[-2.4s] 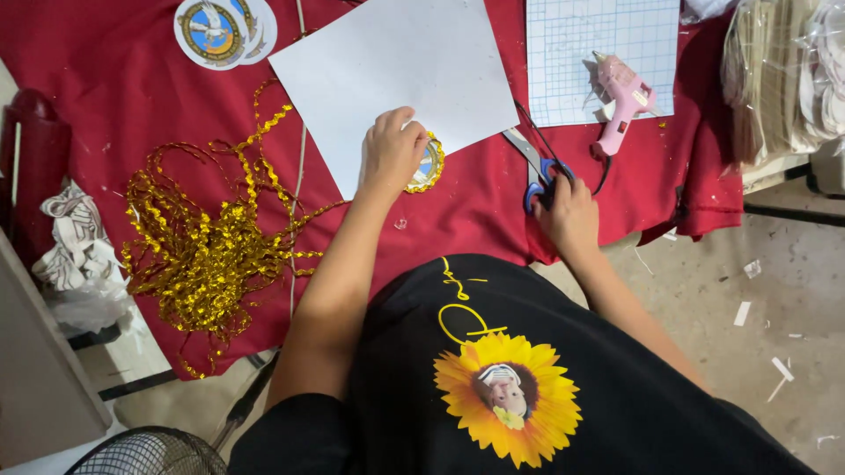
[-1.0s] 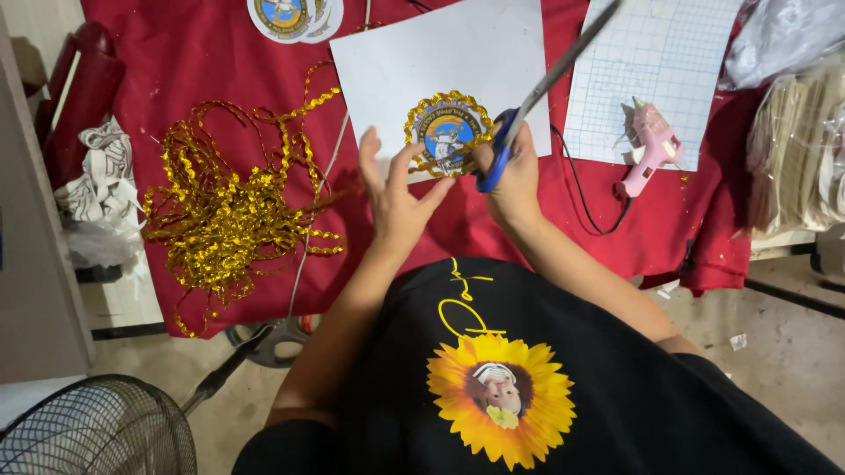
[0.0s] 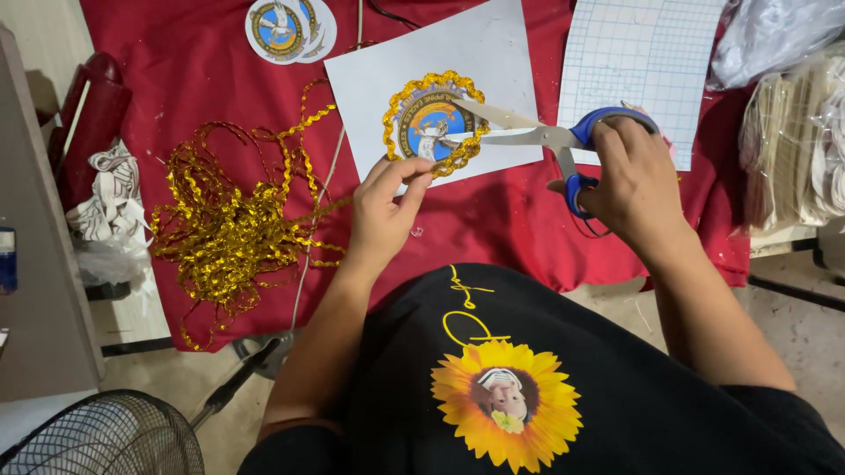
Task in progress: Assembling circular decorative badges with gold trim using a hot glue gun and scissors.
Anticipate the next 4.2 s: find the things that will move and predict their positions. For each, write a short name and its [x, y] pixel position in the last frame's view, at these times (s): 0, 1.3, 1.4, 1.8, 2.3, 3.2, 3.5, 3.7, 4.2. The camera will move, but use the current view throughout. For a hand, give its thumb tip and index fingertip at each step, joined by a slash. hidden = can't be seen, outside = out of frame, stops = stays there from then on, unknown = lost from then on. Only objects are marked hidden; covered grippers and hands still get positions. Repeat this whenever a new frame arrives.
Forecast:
round eagle badge with gold trim: [434, 125] [422, 124] [423, 124] [431, 155] [446, 169] [435, 195] [432, 197] [434, 198] [455, 185]
blue-handled scissors: [554, 137] [558, 130] [558, 130] [534, 152] [499, 135] [561, 172] [554, 162] [553, 154] [553, 150]
left hand: [425, 176]/[425, 163] [413, 178]/[415, 169] [413, 177]/[415, 166] [421, 173]/[422, 167] [450, 183]/[452, 161] [454, 159]/[455, 159] [456, 162]/[457, 160] [457, 158]/[457, 158] [454, 150]/[454, 156]
right hand: [555, 187]/[592, 130] [595, 154]/[596, 124] [596, 154]/[597, 122] [508, 185]/[512, 180] [467, 179]/[478, 162] [611, 207]/[593, 165] [605, 193]/[583, 154] [608, 181]/[588, 141] [605, 175]/[585, 136]

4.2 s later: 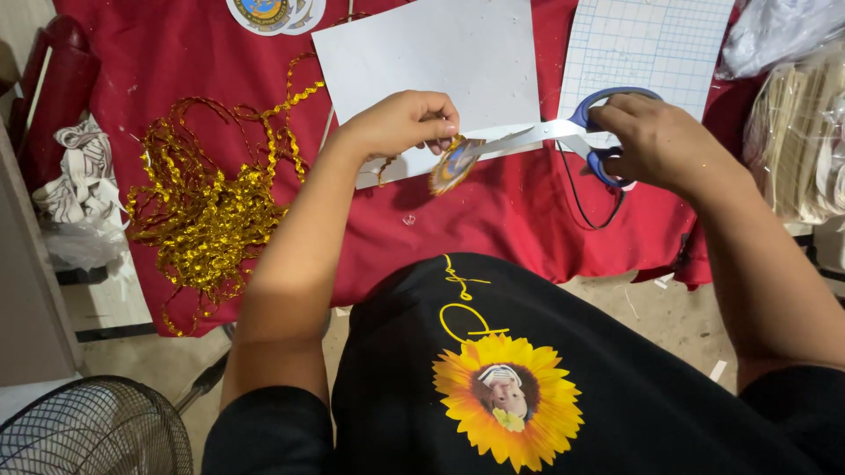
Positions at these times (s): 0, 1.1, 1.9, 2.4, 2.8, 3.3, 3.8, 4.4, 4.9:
round eagle badge with gold trim: [454, 165] [408, 133] [471, 99] [468, 111] [470, 122] [470, 124] [453, 126] [445, 169] [473, 172]
blue-handled scissors: [557, 131] [440, 187] [457, 161] [458, 161] [458, 159] [458, 160] [483, 177] [566, 175] [582, 173]
short piece of gold trim: hidden [384, 198] [397, 157] hidden hidden hidden hidden [389, 173] [365, 145]
left hand: [455, 128]/[454, 134] [371, 128]/[374, 131] [404, 102]/[410, 109] [413, 104]/[412, 108] [419, 111]/[419, 120] [421, 116]/[421, 122] [412, 118]/[411, 123] [438, 139]/[431, 139] [364, 77]/[364, 66]
right hand: [610, 159]/[592, 117] [481, 198]/[443, 218] [495, 213]/[456, 198] [494, 218]/[462, 198] [487, 227]/[461, 194] [488, 223]/[462, 195] [525, 220]/[479, 211] [568, 199]/[581, 184] [496, 157]/[501, 144]

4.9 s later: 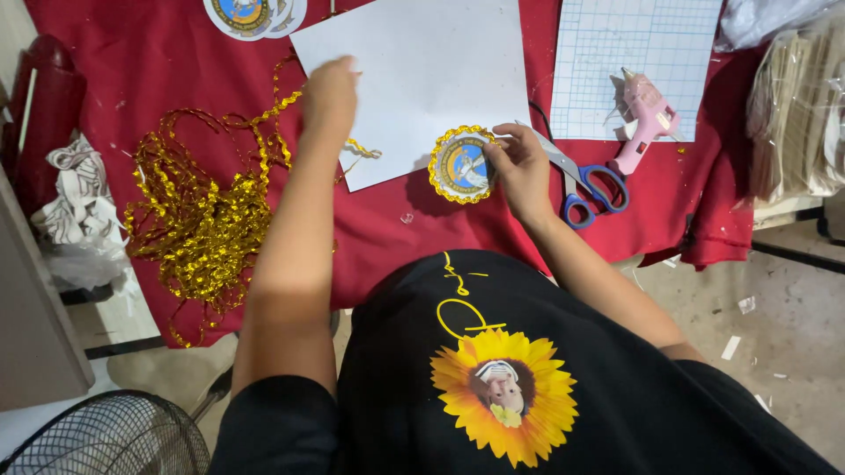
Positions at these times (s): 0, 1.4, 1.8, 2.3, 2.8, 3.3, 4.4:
round eagle badge with gold trim: [465, 165] [453, 149] [448, 132] [451, 123] [445, 123] [452, 121] [461, 119]
pink hot glue gun: [648, 115] [648, 115] [648, 115] [648, 115] [647, 98] [592, 113] [646, 95]
short piece of gold trim: [354, 142] [359, 92] stops
left hand: [349, 72]/[349, 61] [463, 123]/[455, 86] [461, 170]/[462, 154] [483, 156]/[474, 140] [481, 143]/[471, 136] [477, 143]/[482, 133] [452, 132]/[450, 132]
right hand: [487, 148]/[492, 135] [485, 143]/[481, 145] [544, 146]/[539, 156] [649, 143]/[653, 155] [629, 128]/[648, 124] [593, 137]/[590, 132] [651, 104]/[633, 114]

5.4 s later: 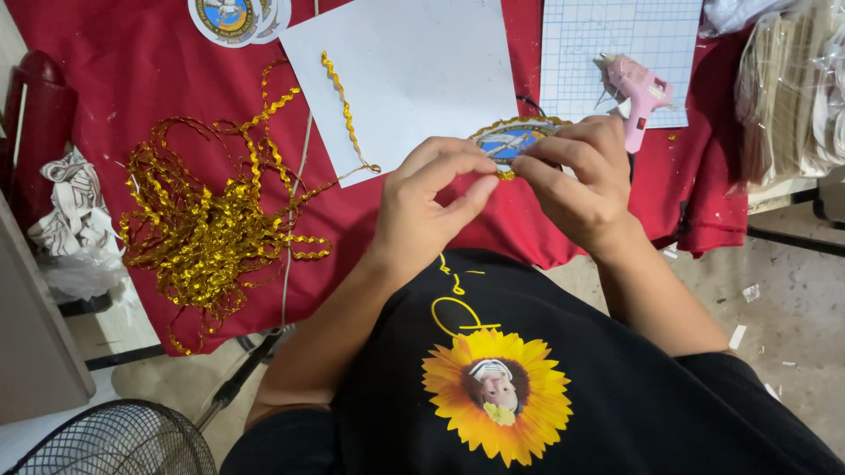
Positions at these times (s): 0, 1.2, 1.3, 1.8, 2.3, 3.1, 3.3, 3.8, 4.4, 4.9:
round eagle badge with gold trim: [518, 142] [475, 196] [470, 202] [462, 180] [458, 162] [460, 165] [459, 166] [460, 164] [461, 163] [476, 173]
blue-handled scissors: [565, 164] [564, 156] [566, 161] [554, 103] [538, 183] [537, 178] [538, 176] [543, 173] [544, 170] [550, 170]
left hand: [490, 180]/[486, 164] [478, 178]/[463, 180] [468, 181]/[459, 188] [408, 131]/[418, 103] [436, 162]/[432, 128] [439, 164]/[434, 129] [440, 163]/[435, 129] [440, 161]/[438, 126] [441, 158]/[439, 123] [455, 166]/[455, 134]
right hand: [522, 163]/[520, 158] [585, 187]/[596, 160] [580, 197]/[590, 174] [497, 183]/[512, 145] [578, 282]/[515, 216] [561, 278]/[518, 205] [562, 273]/[524, 205] [552, 274]/[532, 203] [550, 271]/[540, 202] [550, 265]/[544, 199]

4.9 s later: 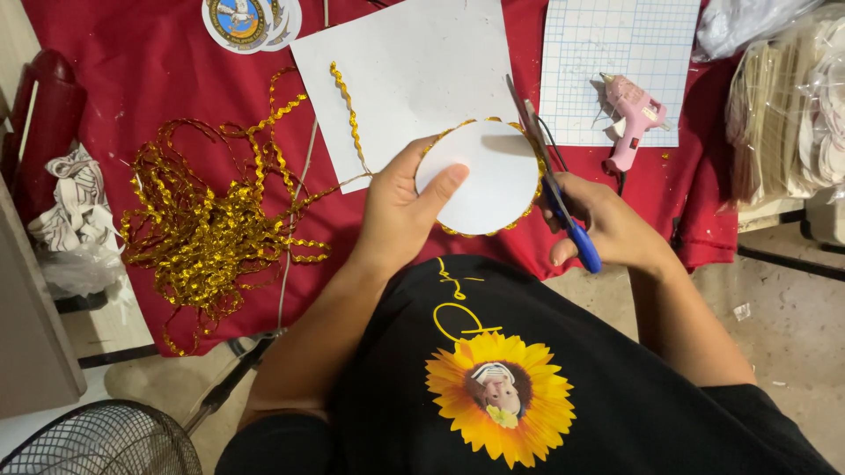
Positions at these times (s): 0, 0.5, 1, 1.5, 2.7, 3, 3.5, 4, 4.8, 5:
round eagle badge with gold trim: [479, 177] [471, 169] [472, 168] [470, 168] [465, 163] [467, 161] [438, 133] [438, 112] [444, 116] [448, 117]
blue-handled scissors: [548, 178] [548, 185] [544, 181] [541, 178] [547, 172] [541, 169] [567, 181] [553, 187] stops
left hand: [460, 169]/[460, 139] [451, 163]/[449, 131] [455, 165]/[452, 132] [452, 162]/[450, 133] [447, 158]/[445, 128] [446, 156]/[447, 126] [416, 168]/[437, 170] [410, 168]/[436, 135] [432, 171]/[441, 134] [434, 173]/[445, 136]
right hand: [548, 269]/[542, 206] [571, 282]/[534, 214] [566, 276]/[535, 208] [550, 264]/[537, 221] [527, 240]/[550, 203] [526, 248]/[544, 203] [585, 205]/[588, 187] [545, 122]/[540, 136] [520, 89]/[514, 98] [533, 69]/[542, 111]

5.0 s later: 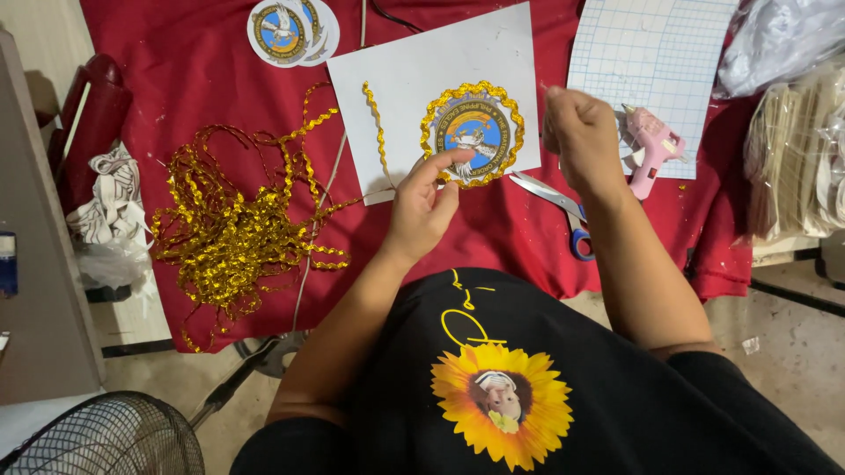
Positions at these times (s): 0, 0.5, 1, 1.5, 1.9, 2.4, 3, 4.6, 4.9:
round eagle badge with gold trim: [471, 135] [482, 146] [501, 161] [507, 165] [505, 167] [507, 170] [506, 168] hidden outside
left hand: [455, 186]/[468, 152] [458, 193]/[477, 168] [479, 215]/[499, 184] [485, 223]/[509, 185] [484, 226]/[511, 185] [476, 222]/[496, 181] [475, 211]/[490, 179] [364, 157]/[365, 151] [344, 142]/[339, 130]
right hand: [553, 95]/[560, 135] [575, 97]/[568, 115] [541, 119]/[544, 110] [536, 123]/[537, 116] [541, 122]/[539, 115] [628, 69]/[623, 112] [535, 127]/[530, 128] unknown

